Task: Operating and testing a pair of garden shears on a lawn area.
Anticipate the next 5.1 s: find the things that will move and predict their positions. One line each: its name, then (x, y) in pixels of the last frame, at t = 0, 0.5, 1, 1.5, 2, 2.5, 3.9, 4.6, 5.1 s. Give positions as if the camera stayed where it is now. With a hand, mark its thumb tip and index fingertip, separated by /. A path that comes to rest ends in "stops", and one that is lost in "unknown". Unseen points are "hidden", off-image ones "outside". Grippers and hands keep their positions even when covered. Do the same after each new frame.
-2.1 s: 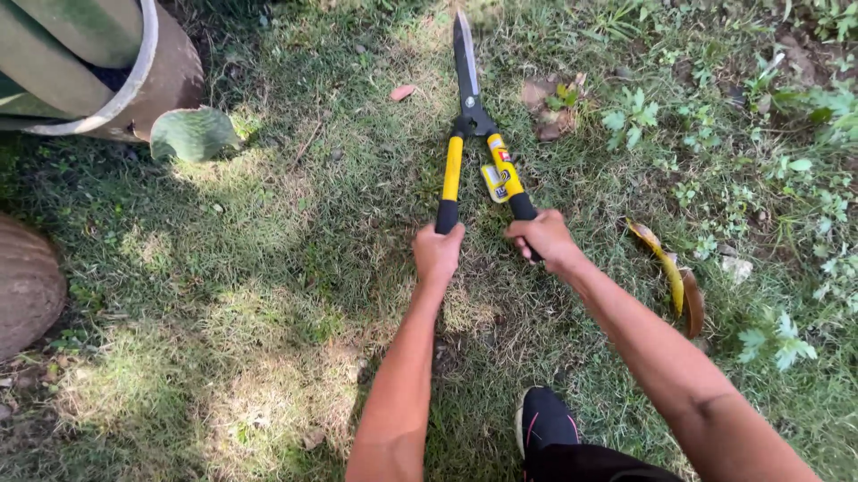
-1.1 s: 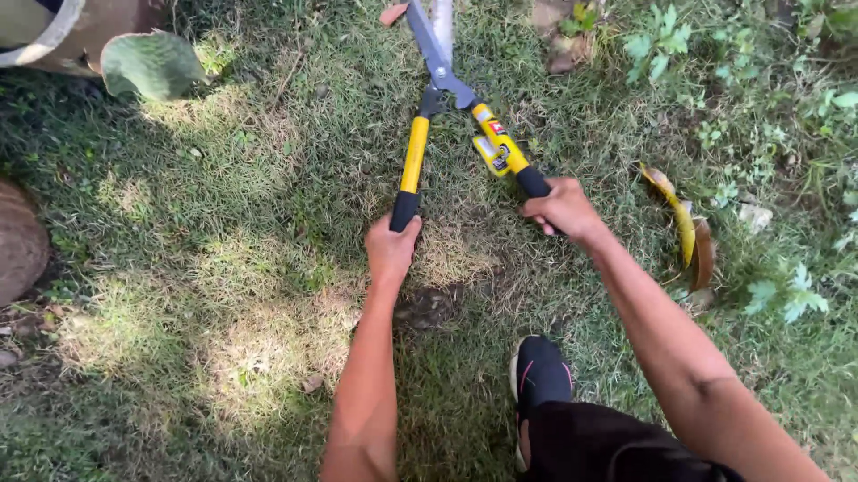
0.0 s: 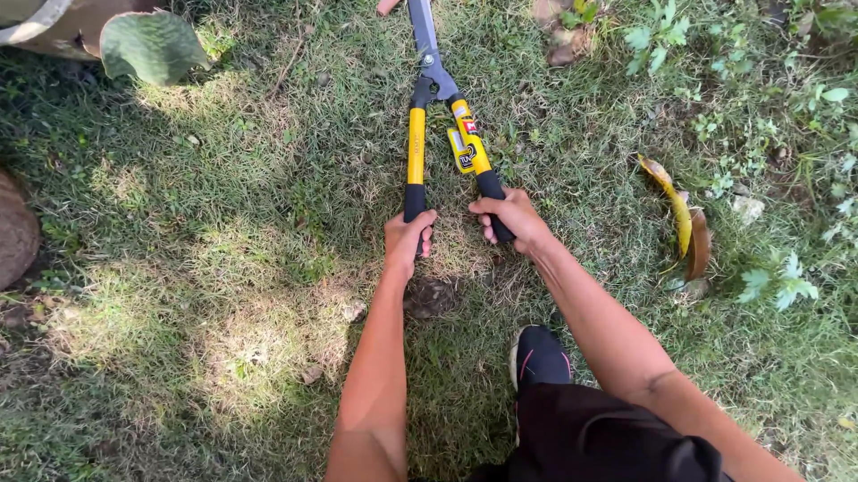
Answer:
yellow-handled garden shears: (433, 75) (436, 74) (435, 73) (435, 74) (434, 73) (436, 72) (436, 72) (402, 92) (414, 105)
left hand: (434, 212)/(430, 220) (436, 215)/(433, 221) (437, 215)/(434, 221) (437, 216)/(434, 219) (436, 214)/(433, 219) (437, 215)/(434, 220) (436, 214)/(435, 219) (441, 229)/(440, 240) (403, 252)/(400, 259)
right hand: (472, 208)/(478, 203) (471, 207)/(479, 207) (472, 200)/(481, 201) (472, 202)/(481, 203) (470, 204)/(479, 205) (472, 204)/(480, 205) (472, 205)/(481, 206) (477, 208)/(483, 201) (505, 224)/(513, 220)

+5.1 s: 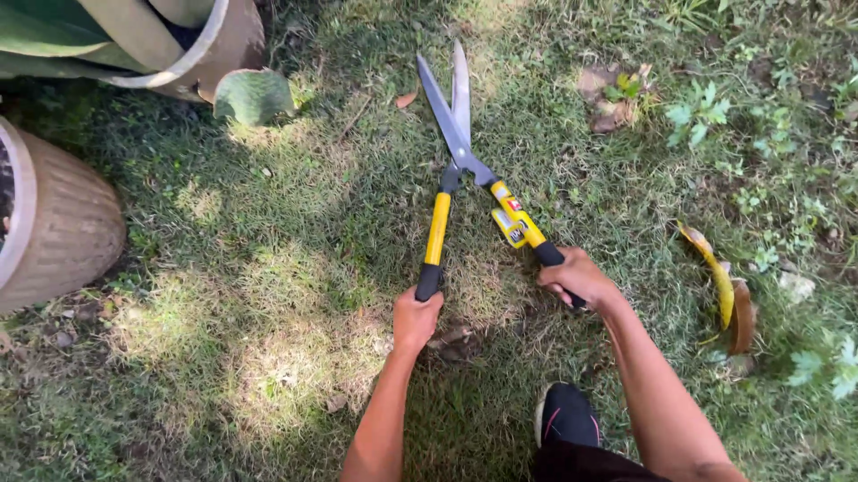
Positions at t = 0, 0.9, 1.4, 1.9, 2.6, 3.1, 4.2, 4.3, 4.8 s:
yellow-handled garden shears: (464, 163) (447, 126) (462, 132) (468, 127) (496, 148) (507, 150) (542, 137) (546, 161) (554, 152)
left hand: (439, 292)/(435, 298) (455, 261)/(452, 272) (437, 263)/(431, 273) (428, 259)/(422, 268) (453, 276)/(448, 282) (468, 278)/(461, 287) (478, 276)/(470, 280) (472, 283)/(464, 288) (489, 278)/(484, 281)
right hand: (538, 276)/(545, 273) (501, 253)/(504, 243) (539, 248)/(544, 245) (563, 241)/(565, 237) (556, 274)/(559, 266) (573, 274)/(579, 273) (605, 285)/(609, 279) (617, 295)/(622, 294) (607, 290)/(613, 287)

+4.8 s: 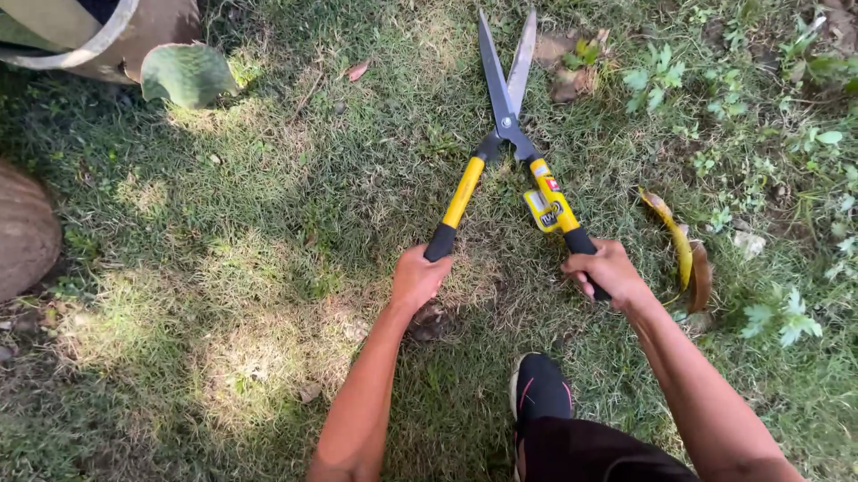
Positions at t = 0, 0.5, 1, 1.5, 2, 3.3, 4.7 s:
yellow-handled garden shears: (507, 131) (490, 109) (484, 118) (483, 113) (483, 145) (509, 179) (482, 202)
left hand: (450, 262)/(446, 265) (439, 244)/(433, 250) (415, 236)/(405, 236) (411, 224)/(391, 223) (413, 256)/(402, 259) (441, 284)/(429, 294) (422, 312)/(411, 322)
right hand: (565, 266)/(570, 263) (553, 238)/(560, 235) (525, 244)/(531, 241) (518, 240)/(525, 240) (516, 277)/(528, 279) (527, 305)/(535, 309) (522, 329)/(528, 333)

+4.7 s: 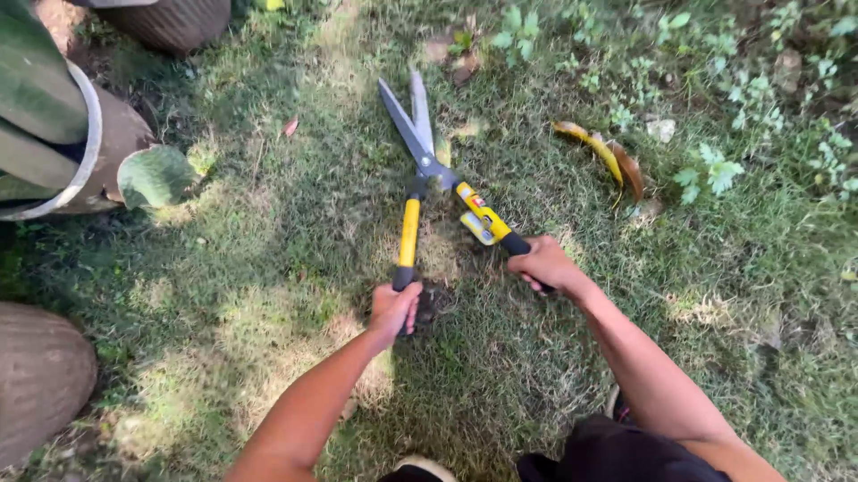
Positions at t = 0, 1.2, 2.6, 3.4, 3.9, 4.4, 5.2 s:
yellow-handled garden shears: (429, 169) (443, 143) (437, 151) (437, 159) (447, 160) (447, 159) (439, 155)
left hand: (419, 284)/(413, 296) (425, 256)/(418, 267) (417, 264)/(410, 277) (423, 269)/(418, 282) (434, 272)/(427, 285) stops
right hand: (508, 261)/(516, 264) (518, 241)/(527, 240) (494, 260)/(502, 260) (491, 264)/(499, 262) (504, 269)/(513, 265) (500, 264)/(509, 264) (498, 252)/(509, 251)

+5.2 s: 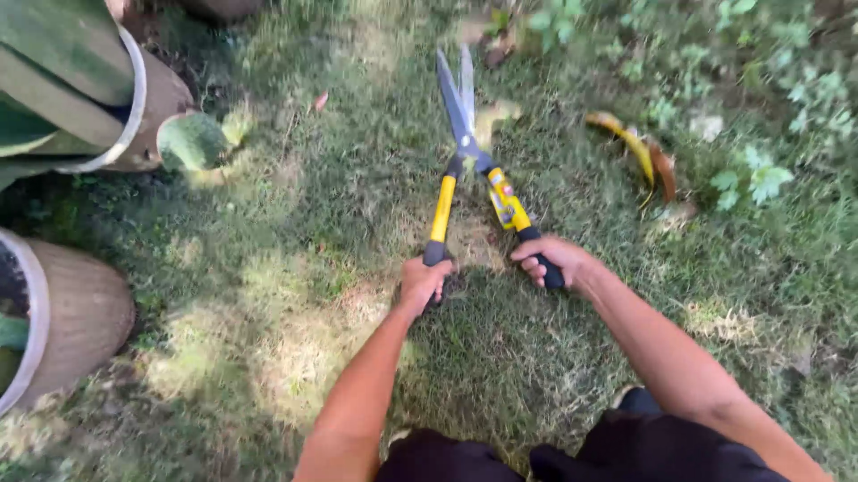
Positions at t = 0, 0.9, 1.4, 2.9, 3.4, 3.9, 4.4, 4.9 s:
yellow-handled garden shears: (468, 149) (463, 142) (457, 122) (456, 148) (472, 136) (512, 155) (535, 151) (530, 142)
left hand: (450, 263)/(443, 272) (420, 256)/(417, 257) (460, 239)/(457, 249) (439, 267)/(434, 275) (446, 260)/(443, 268) (462, 273)/(457, 281) (474, 268)/(470, 271) (479, 260)/(473, 265)
right hand: (515, 249)/(527, 249) (534, 247)/(545, 243) (498, 234)/(511, 234) (511, 258)/(519, 255) (533, 250)/(546, 250) (586, 274)/(595, 268) (598, 274)/(607, 268) (586, 259)/(588, 255)

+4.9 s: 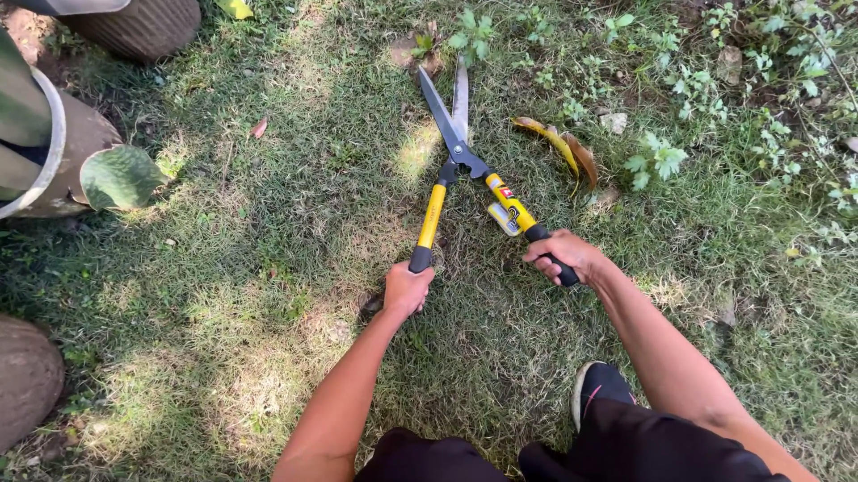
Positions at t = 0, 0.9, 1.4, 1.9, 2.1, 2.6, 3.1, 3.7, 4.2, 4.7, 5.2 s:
yellow-handled garden shears: (461, 157) (454, 153) (452, 145) (460, 162) (461, 157) (462, 145) (463, 169) (496, 187) (486, 164) (482, 177) (481, 167)
left hand: (432, 272)/(427, 278) (423, 266)/(420, 271) (445, 261)/(440, 272) (423, 277)/(420, 283) (428, 271)/(424, 278) (448, 254)/(443, 264) (423, 284)/(419, 290) (440, 298)/(437, 301) (444, 279)/(440, 285) (453, 285)/(448, 295) (446, 276)/(442, 285)
right hand: (527, 256)/(530, 252) (523, 251)/(534, 250) (490, 254)/(500, 253) (537, 261)/(546, 257) (534, 256)/(544, 253) (497, 252)/(502, 249) (553, 260)/(560, 260) (560, 302)/(564, 297) (537, 278)/(543, 275) (519, 285)/(526, 284) (514, 284)/(522, 285)

